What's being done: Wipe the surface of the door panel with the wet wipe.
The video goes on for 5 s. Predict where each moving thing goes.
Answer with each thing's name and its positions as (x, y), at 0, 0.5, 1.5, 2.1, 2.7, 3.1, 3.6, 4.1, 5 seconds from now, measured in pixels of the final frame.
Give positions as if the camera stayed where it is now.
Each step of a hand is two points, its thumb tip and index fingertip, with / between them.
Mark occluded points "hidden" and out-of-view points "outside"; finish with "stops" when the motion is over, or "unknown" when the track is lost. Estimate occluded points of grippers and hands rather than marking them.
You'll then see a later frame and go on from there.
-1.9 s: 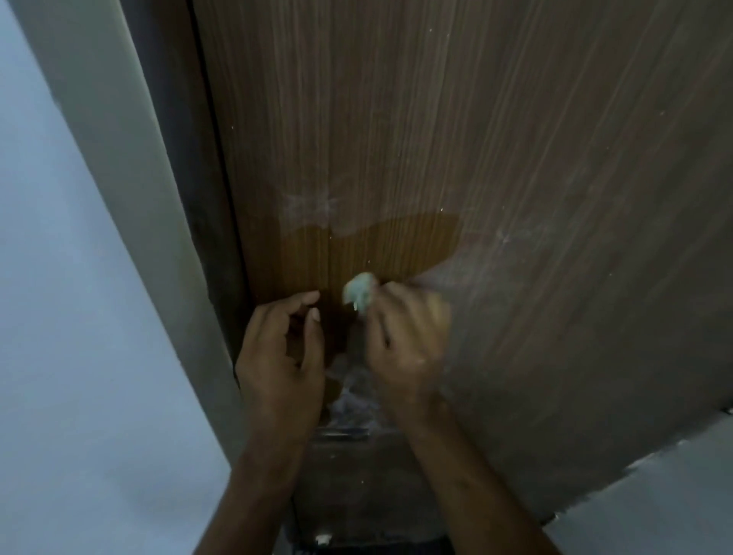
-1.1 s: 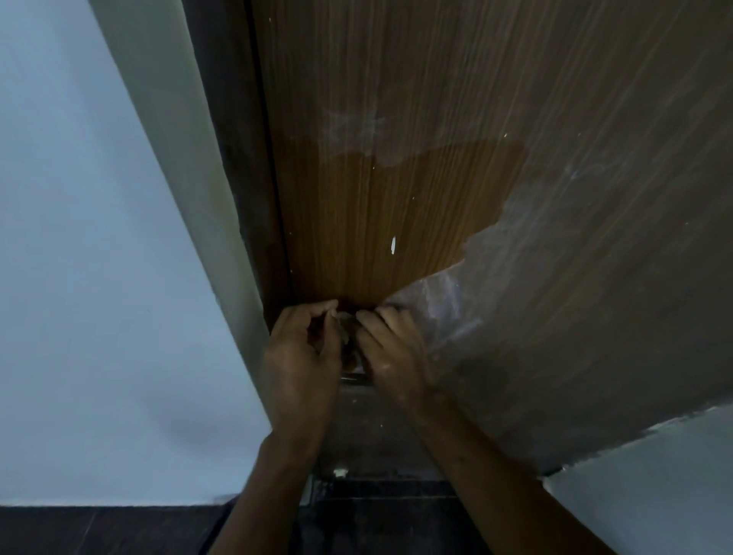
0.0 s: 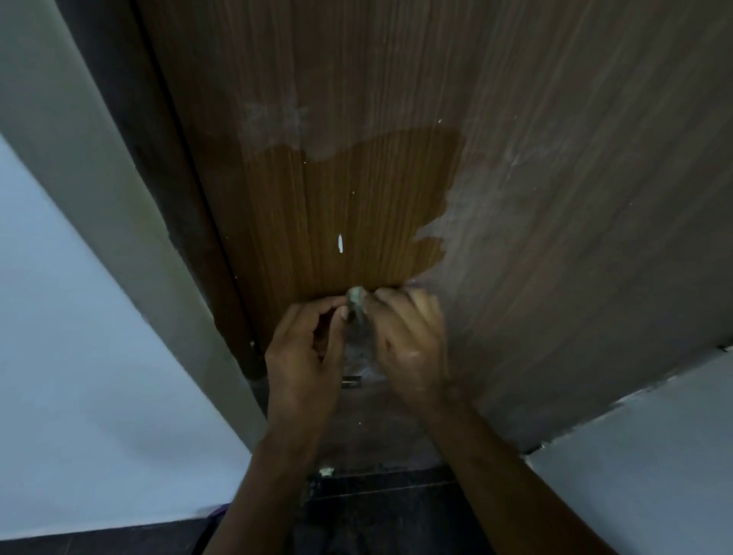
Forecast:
crumpled pale green wet wipe: (356, 301) (381, 327) (424, 342) (422, 328) (356, 314) (325, 335) (355, 353) (329, 361) (346, 373)
left hand: (337, 313)/(340, 300) (343, 321)/(343, 310) (386, 338)/(383, 324) (368, 355)/(368, 340) (338, 351)/(338, 333) (319, 362)/(314, 346) (319, 409)/(323, 402) (314, 404)/(318, 397) (326, 392)/(332, 390)
right hand: (380, 307)/(373, 294) (397, 326)/(391, 318) (438, 336)/(435, 333) (435, 327)/(434, 323) (366, 311)/(363, 296) (334, 329)/(327, 316) (364, 351)/(356, 338) (340, 374)/(337, 363) (356, 379)/(345, 378)

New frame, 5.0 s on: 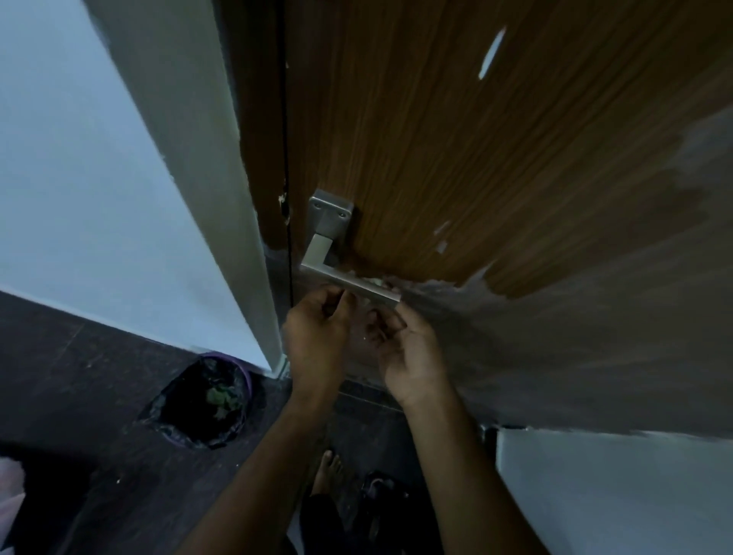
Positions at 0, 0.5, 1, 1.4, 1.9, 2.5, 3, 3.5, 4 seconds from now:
crumpled pale green wet wipe: (378, 284) (424, 266) (444, 205) (426, 298) (467, 302) (509, 300) (388, 276) (283, 256) (301, 271)
left hand: (347, 295)/(354, 296) (389, 319)/(397, 314) (396, 298)/(401, 289) (413, 334)/(427, 322) (473, 321)/(483, 292) (383, 326)/(393, 325) (290, 306)/(299, 301) (256, 302)/(267, 289) (293, 298)/(302, 288)
right hand: (387, 296)/(375, 289) (438, 270)/(436, 268) (460, 216)/(462, 207) (432, 302)/(441, 301) (471, 309)/(481, 309) (502, 301)/(524, 305) unknown

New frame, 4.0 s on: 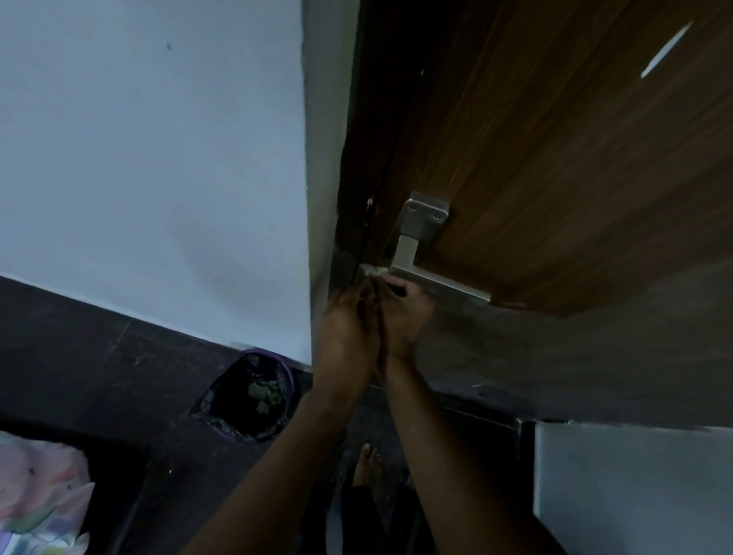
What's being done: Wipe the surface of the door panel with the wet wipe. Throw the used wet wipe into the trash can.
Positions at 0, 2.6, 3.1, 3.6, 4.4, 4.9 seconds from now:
crumpled pale green wet wipe: (372, 271) hidden hidden (380, 178) (444, 214) (261, 372)

